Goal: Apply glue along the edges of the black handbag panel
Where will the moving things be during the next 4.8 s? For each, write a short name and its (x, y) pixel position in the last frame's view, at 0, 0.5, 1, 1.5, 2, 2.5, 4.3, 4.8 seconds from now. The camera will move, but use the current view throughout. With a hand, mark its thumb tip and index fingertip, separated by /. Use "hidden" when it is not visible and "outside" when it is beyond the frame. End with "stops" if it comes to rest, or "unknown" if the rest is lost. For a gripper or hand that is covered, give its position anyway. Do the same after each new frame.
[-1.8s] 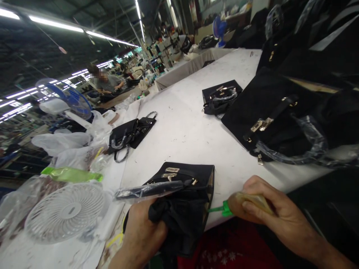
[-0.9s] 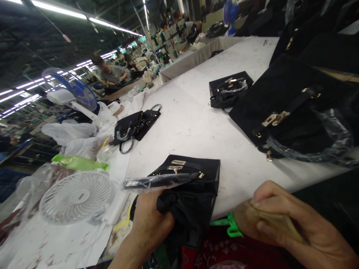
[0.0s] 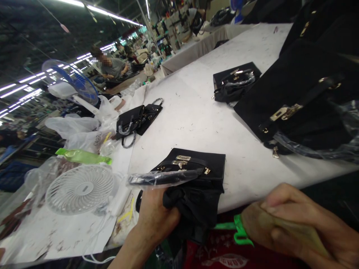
black handbag with tan side panels: (190, 185) (190, 185) (192, 184) (184, 181) (177, 177) (161, 152) (148, 154) (154, 156)
glue bottle with green nozzle: (266, 226) (264, 216) (263, 208) (265, 200) (277, 192) (268, 153) (184, 148) (200, 148)
left hand: (178, 191)/(186, 189) (178, 191)/(186, 192) (178, 193)/(187, 192) (162, 178)/(166, 168) (151, 170)/(151, 162) (159, 175)/(151, 179) (191, 170)/(167, 138) unknown

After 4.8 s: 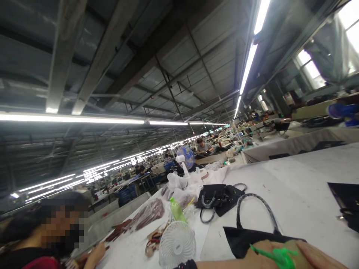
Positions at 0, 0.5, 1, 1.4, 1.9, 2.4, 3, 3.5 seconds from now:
black handbag with tan side panels: (266, 258) (272, 265) outside (264, 268) outside outside outside outside

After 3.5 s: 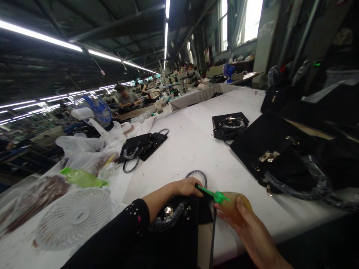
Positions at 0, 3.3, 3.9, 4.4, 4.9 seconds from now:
black handbag with tan side panels: (182, 235) hidden (180, 240) stops
glue bottle with green nozzle: (233, 206) (251, 196) (239, 195) (238, 196) (239, 202)
right hand: (238, 198)/(226, 197) (247, 195)/(248, 192) (237, 197)/(236, 190) (238, 201)/(235, 193) (236, 203)/(232, 196)

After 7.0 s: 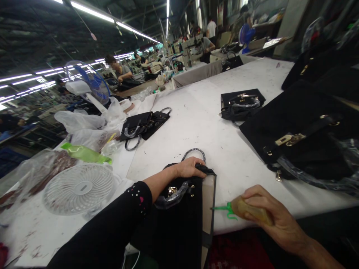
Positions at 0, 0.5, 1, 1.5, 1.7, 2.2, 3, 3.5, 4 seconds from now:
black handbag with tan side panels: (179, 220) (179, 220) (179, 220) (180, 220) (181, 220) (185, 184) (186, 192) (184, 194) (183, 202)
glue bottle with green nozzle: (247, 210) (249, 222) (249, 221) (251, 238) (251, 239) (247, 195) (248, 192) (248, 189) (246, 196)
left hand: (206, 178)/(204, 174) (206, 177)/(204, 174) (207, 178)/(205, 174) (206, 178)/(205, 174) (207, 177)/(205, 174) (205, 162)/(202, 159) (198, 181)/(201, 181) (196, 183)/(200, 182) (192, 191)/(198, 191)
right hand: (247, 212)/(245, 205) (250, 224)/(248, 216) (252, 232)/(250, 224) (250, 237)/(249, 232) (248, 236)/(247, 234) (248, 198)/(245, 191) (243, 191)/(242, 187) (247, 193)/(245, 187) (244, 199)/(243, 192)

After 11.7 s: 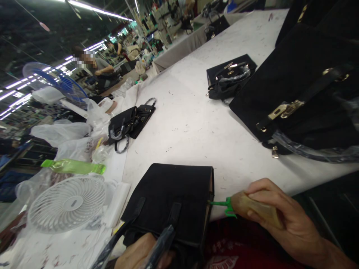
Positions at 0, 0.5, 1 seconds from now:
glue bottle with green nozzle: (251, 207) (252, 215) (261, 211)
right hand: (255, 213)/(253, 204) (255, 225)/(252, 217) (263, 218)/(264, 208)

